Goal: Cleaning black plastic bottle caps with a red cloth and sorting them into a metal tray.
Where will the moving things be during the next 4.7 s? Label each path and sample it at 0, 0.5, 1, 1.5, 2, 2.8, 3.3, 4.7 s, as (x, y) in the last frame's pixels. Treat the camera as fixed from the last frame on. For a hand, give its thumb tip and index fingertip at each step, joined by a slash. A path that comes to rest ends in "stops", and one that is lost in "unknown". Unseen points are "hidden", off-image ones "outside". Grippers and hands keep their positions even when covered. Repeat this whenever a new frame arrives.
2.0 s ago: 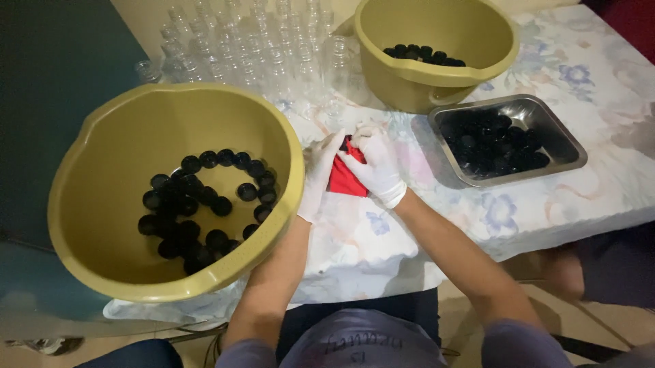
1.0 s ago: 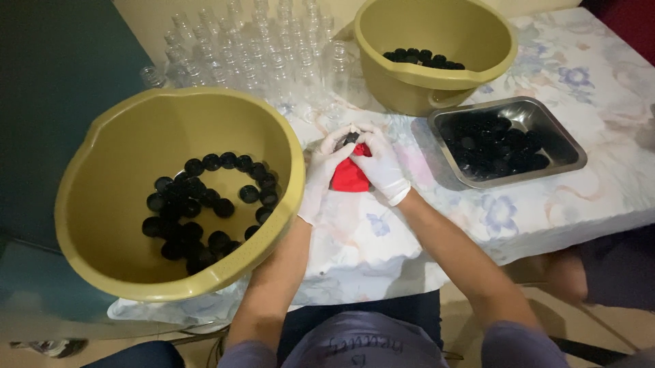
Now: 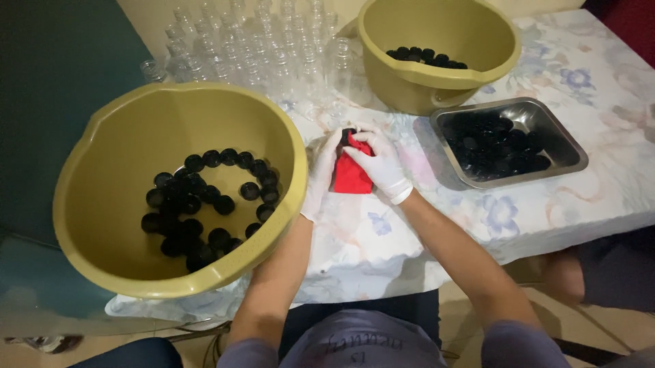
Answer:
red cloth: (352, 171) (354, 171) (352, 170) (355, 170) (368, 164) (379, 159) stops
black bottle cap: (347, 136) (348, 147) (346, 144) (340, 143) (351, 139) (349, 134) (282, 100) hidden
left hand: (341, 130)/(347, 128) (346, 130)/(347, 137) (348, 128)/(347, 132) (332, 129)/(337, 132) (354, 134)/(352, 122) (352, 149)/(350, 119) (356, 151)/(347, 129) (324, 144)/(317, 142)
right hand: (345, 149)/(351, 141) (349, 143)/(346, 129) (347, 147)/(345, 130) (341, 152)/(345, 140) (362, 130)/(363, 128) (347, 140)/(352, 126) (295, 120)/(284, 107) (208, 196)/(205, 193)

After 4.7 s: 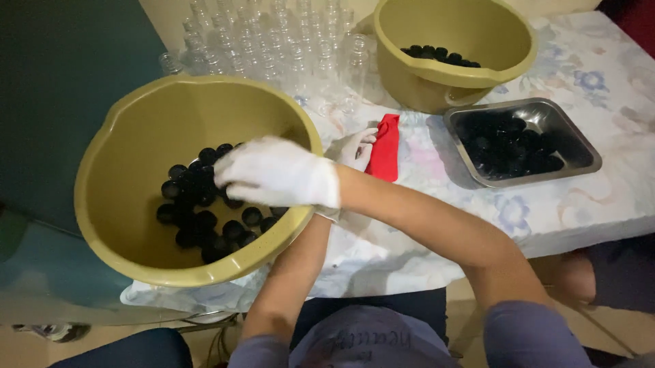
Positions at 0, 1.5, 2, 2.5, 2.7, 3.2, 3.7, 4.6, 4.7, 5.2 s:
red cloth: (385, 150) (385, 150) (385, 150) (385, 150) (385, 150) (401, 162) (409, 154) (408, 163) (410, 162) (426, 170)
black bottle cap: hidden (350, 112) (364, 137) (353, 133) (343, 129) (336, 136) (347, 139) (366, 138) stops
black bottle cap: hidden (371, 125) (375, 144) (370, 135) (364, 140) (368, 131) stops
black bottle cap: hidden (364, 127) (371, 153) (368, 152) (363, 156) (363, 156) hidden hidden hidden hidden
left hand: (335, 142)/(328, 139) (325, 133)/(347, 124) (364, 143)/(364, 125) (355, 136)/(354, 120) (335, 125)/(339, 112) (324, 125)/(340, 123) (339, 119)/(359, 124) (365, 139)/(372, 114) (364, 139)/(362, 110) (367, 132)/(364, 120)
right hand: (222, 190)/(219, 188) (346, 116)/(343, 105) (366, 132)/(363, 126) (371, 136)/(369, 123) (364, 145)/(364, 127) (380, 142)/(382, 130) (346, 149)/(348, 144) (366, 146)/(376, 118) (365, 144)/(372, 119) (370, 141)/(367, 130)

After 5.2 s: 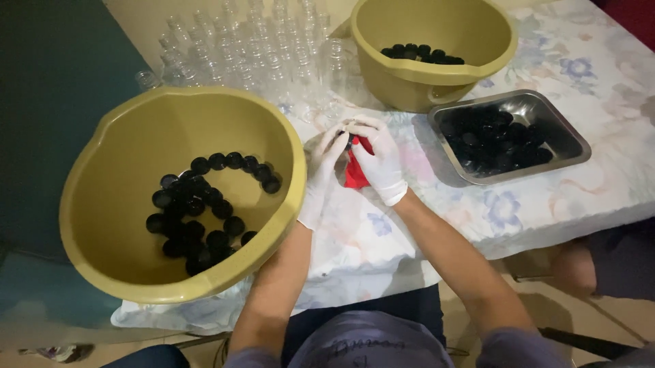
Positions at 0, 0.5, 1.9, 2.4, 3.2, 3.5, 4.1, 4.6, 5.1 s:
left hand: (347, 131)/(345, 119) (354, 138)/(350, 115) (350, 136)/(350, 125) (347, 133)/(350, 125) (345, 136)/(350, 122) (348, 138)/(350, 128) stops
right hand: (353, 140)/(348, 129) (355, 137)/(357, 115) stops

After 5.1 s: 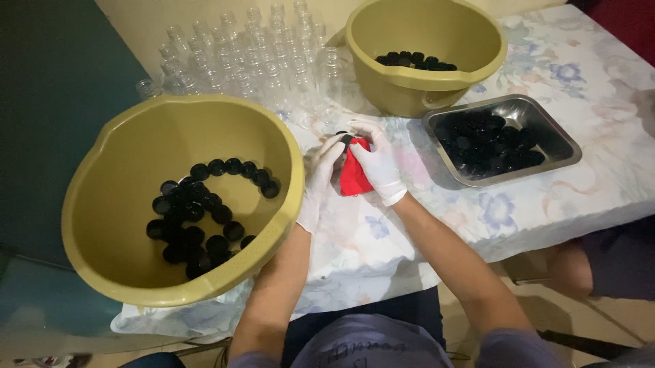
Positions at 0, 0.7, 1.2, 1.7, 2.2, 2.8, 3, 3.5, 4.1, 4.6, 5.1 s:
left hand: (346, 143)/(350, 133) (343, 138)/(345, 130) (343, 147)/(349, 129) (342, 143)/(345, 128) (344, 140)/(344, 130) (346, 146)/(351, 128) (344, 142)/(348, 128) (329, 138)/(330, 124) (341, 138)/(334, 135) (347, 141)/(340, 128) (354, 144)/(344, 126)
right hand: (348, 144)/(351, 125) (347, 145)/(348, 128) (347, 144)/(350, 126) (345, 144)/(348, 127) (348, 146)/(351, 126) (350, 145)/(354, 124) (349, 144)/(353, 124) (359, 134)/(358, 121) (341, 148)/(340, 132) (349, 145)/(347, 134) (352, 143)/(350, 131)

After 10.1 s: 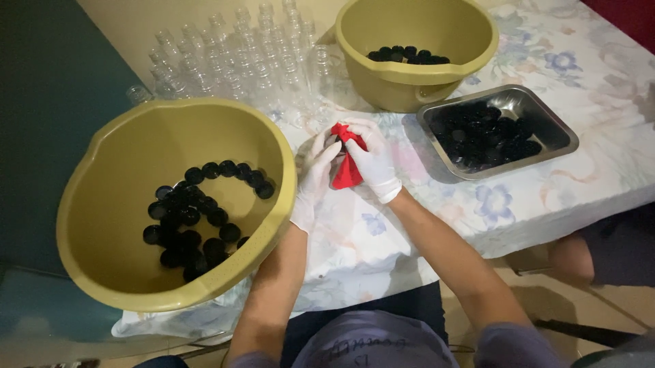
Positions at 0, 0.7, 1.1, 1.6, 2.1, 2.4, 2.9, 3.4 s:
black bottle cap: (339, 142) (338, 140) (337, 140) (334, 134) (333, 139) (328, 138) (327, 135) (336, 142)
left hand: (345, 142)/(336, 121) (344, 144)/(335, 117) (344, 142)/(334, 118) (336, 141)/(329, 122) (338, 143)/(326, 120) (324, 135)/(320, 123) (331, 133)/(325, 125) (337, 142)/(333, 131)

